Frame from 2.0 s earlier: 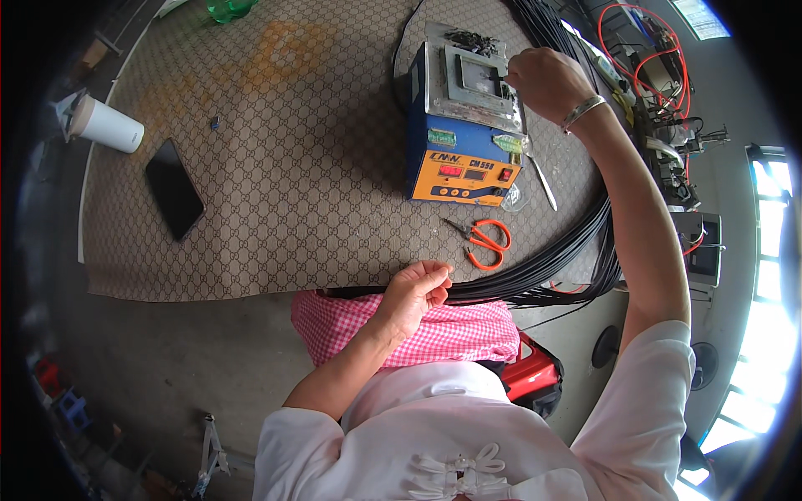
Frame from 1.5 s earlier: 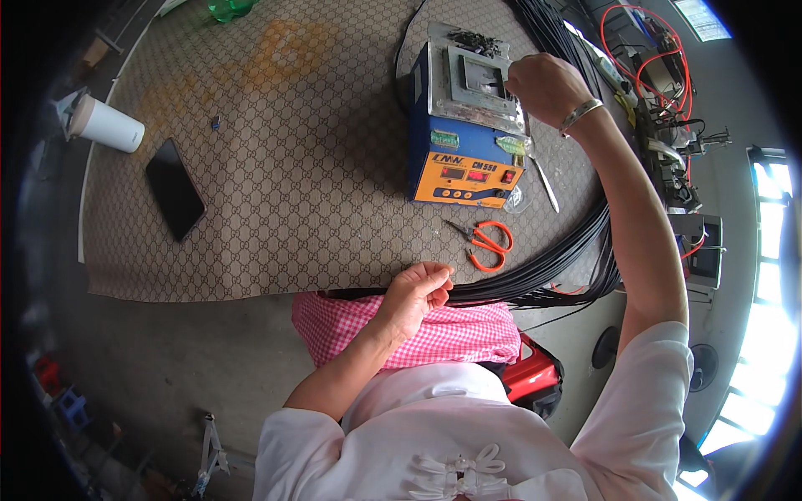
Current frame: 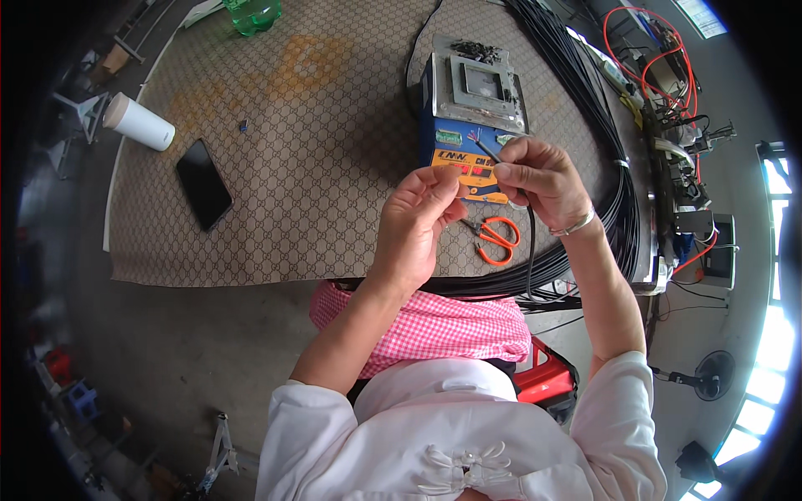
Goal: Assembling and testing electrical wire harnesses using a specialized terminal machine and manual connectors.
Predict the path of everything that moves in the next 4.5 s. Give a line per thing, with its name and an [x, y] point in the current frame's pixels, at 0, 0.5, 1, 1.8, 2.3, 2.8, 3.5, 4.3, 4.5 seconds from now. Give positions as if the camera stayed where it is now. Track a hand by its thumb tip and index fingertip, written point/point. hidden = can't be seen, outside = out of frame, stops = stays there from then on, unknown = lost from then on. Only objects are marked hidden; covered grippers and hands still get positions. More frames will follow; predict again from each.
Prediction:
black cable with stripped end: [531, 225] [526, 248] [519, 256] [582, 220] [590, 226] [591, 226] [518, 286] [508, 312] [506, 310]
left hand: [448, 177]/[455, 171] [433, 160]/[463, 172] [430, 164]/[455, 181] [433, 208]/[446, 212] [437, 226]/[446, 230] [436, 228]/[447, 231] [483, 226]/[489, 212] [482, 239]/[491, 238] [479, 240]/[486, 236]
right hand: [502, 166]/[503, 165] [495, 191]/[497, 187] [487, 198]/[485, 196] [524, 121]/[519, 111] [518, 82]/[508, 83] [521, 90]/[513, 82] [516, 224]/[513, 217] [499, 261]/[494, 256] [497, 259]/[494, 257]

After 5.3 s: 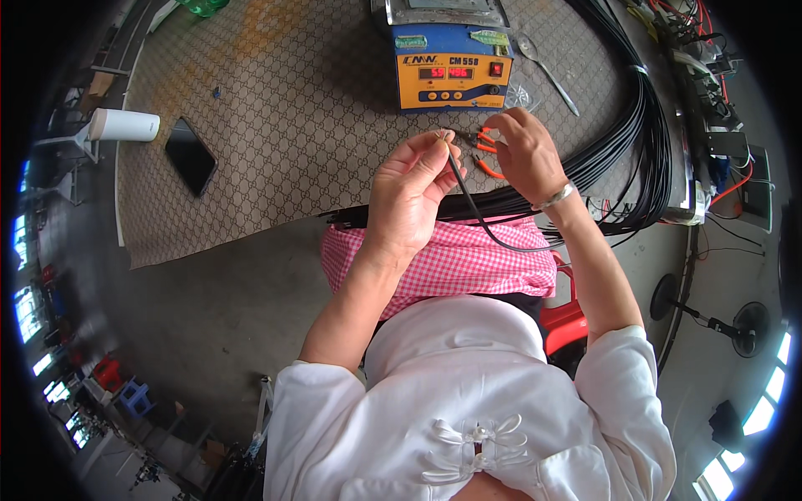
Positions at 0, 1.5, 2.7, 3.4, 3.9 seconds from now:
orange-handled scissors: [484, 145] [487, 173] [481, 153] stops
black cable with stripped end: [479, 215] [464, 218] [505, 207] [528, 196] [575, 112]
left hand: [436, 145]/[444, 134] [434, 151]/[440, 142] [424, 124]/[448, 127] [417, 106]/[447, 104] [427, 136]/[444, 134]
right hand: [505, 137]/[492, 122] [465, 168]/[463, 186] [473, 156]/[466, 168] [485, 129]/[478, 126] outside

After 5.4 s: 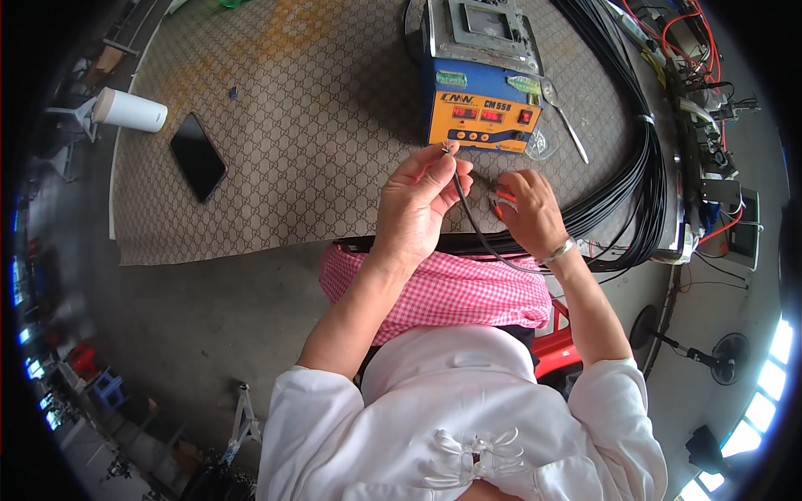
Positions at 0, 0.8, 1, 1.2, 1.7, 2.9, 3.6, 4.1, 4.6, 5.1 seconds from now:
orange-handled scissors: [501, 195] [511, 211] [504, 211] [502, 211] [500, 208] [508, 211] [512, 209] [512, 205] [508, 206] [499, 220]
black cable with stripped end: [476, 228] [464, 246] [464, 248] [462, 248] [462, 248] [460, 249] [460, 253] stops
left hand: [445, 160]/[454, 145] [442, 180]/[446, 160] [445, 181]/[448, 164] [446, 183]/[448, 166] [449, 185]/[450, 170] [447, 189]/[449, 175] [450, 191]/[455, 177] [447, 191]/[454, 177] [441, 186]/[452, 178] [442, 185]/[451, 175]
right hand: [508, 196]/[505, 179] [517, 195]/[486, 198] [483, 213]/[473, 208] [478, 212]/[472, 206] [473, 210]/[470, 205] [482, 201]/[501, 230] [479, 210]/[497, 221] [484, 204]/[491, 222] [478, 210]/[486, 215] [472, 219]/[486, 207]

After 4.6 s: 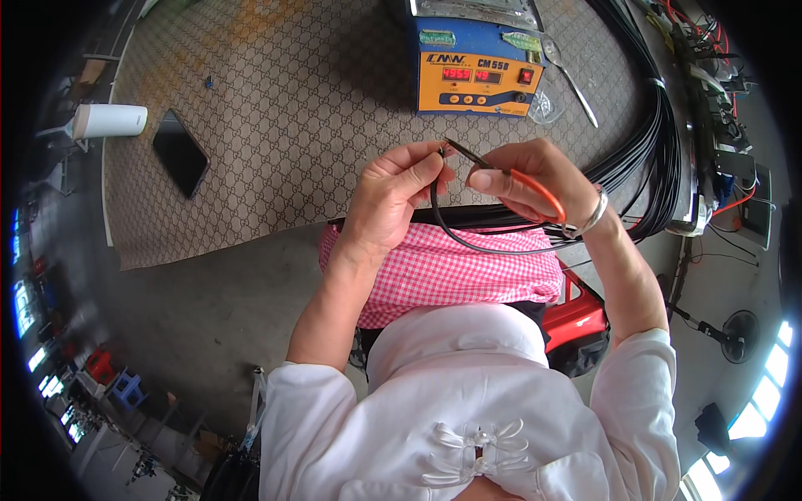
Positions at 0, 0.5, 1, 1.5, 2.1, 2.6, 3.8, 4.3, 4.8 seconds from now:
orange-handled scissors: [511, 177] [502, 192] [498, 162] [507, 155] stops
black cable with stripped end: [451, 233] [454, 230] [471, 230] [552, 238] hidden hidden hidden hidden hidden
black cable with stripped end: hidden hidden hidden hidden hidden hidden [631, 214] [555, 248] [545, 245]
left hand: [434, 156]/[447, 147] [435, 155]/[445, 144] [446, 163]/[451, 150] [509, 208]/[511, 189] [526, 222]/[526, 212] [522, 213]/[536, 197] [518, 257]/[514, 253] [493, 267]/[487, 259] [481, 270]/[483, 248]
right hand: [477, 182]/[487, 187] [470, 192]/[486, 178] [500, 158]/[508, 144] [564, 254]/[564, 249] [616, 147]/[620, 166] [615, 150]/[618, 166] [669, 164]/[669, 167] [604, 255]/[599, 243] [592, 250]/[591, 246]

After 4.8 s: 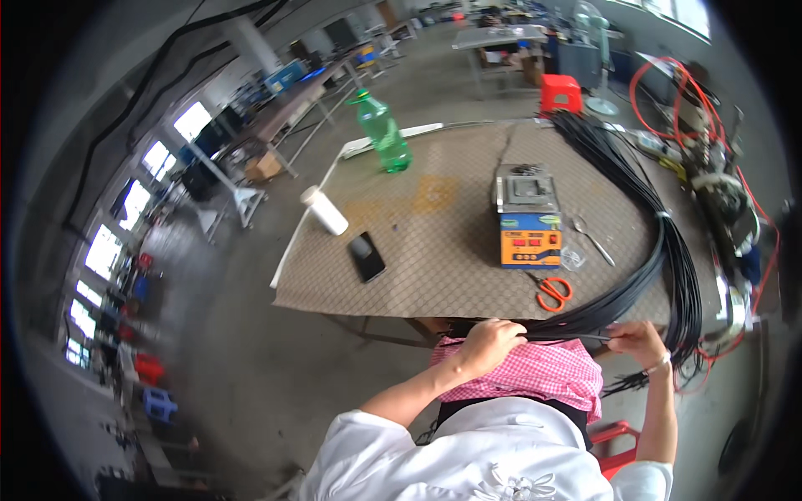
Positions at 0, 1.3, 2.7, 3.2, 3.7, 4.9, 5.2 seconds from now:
black cable with stripped end: [570, 336] [557, 329] [556, 336] [556, 334] [549, 331] [547, 323] [547, 321]
left hand: [525, 343]/[526, 327] [547, 313]/[541, 327] [540, 324]/[543, 322] [541, 320]/[545, 318] [537, 323]/[539, 318] [528, 303]/[534, 314] [530, 302]/[536, 312]
right hand: [613, 346]/[613, 344] [567, 338]/[569, 335] [568, 338]/[561, 343] [565, 335]/[560, 340] [554, 339]/[556, 340] [555, 329]/[553, 332] [556, 327]/[554, 329]

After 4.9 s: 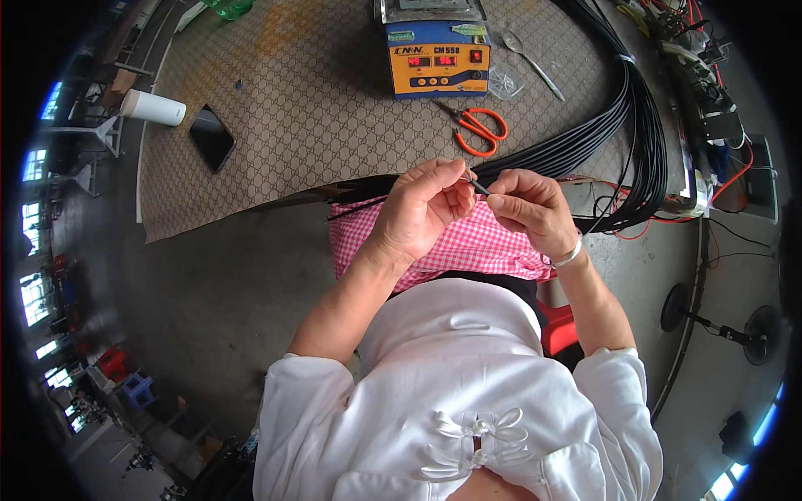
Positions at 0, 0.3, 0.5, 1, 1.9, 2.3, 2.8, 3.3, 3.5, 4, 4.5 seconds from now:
black cable with stripped end: [482, 189] [482, 184] [481, 181] [480, 178] [487, 169] [537, 88] [527, 87] [537, 56] outside outside outside
left hand: [448, 158]/[461, 176] [450, 156]/[462, 172] [447, 155]/[463, 164] [443, 152]/[464, 160] [442, 151]/[462, 154] [437, 162]/[448, 163] [431, 167]/[441, 168] [425, 168]/[435, 170] stops
right hand: [496, 198]/[492, 200] [496, 192]/[493, 194] [494, 189]/[492, 189] [491, 187]/[491, 188] [497, 181]/[498, 171] [552, 88]/[548, 88] [540, 80]/[536, 79] [552, 53]/[547, 53] outside outside outside

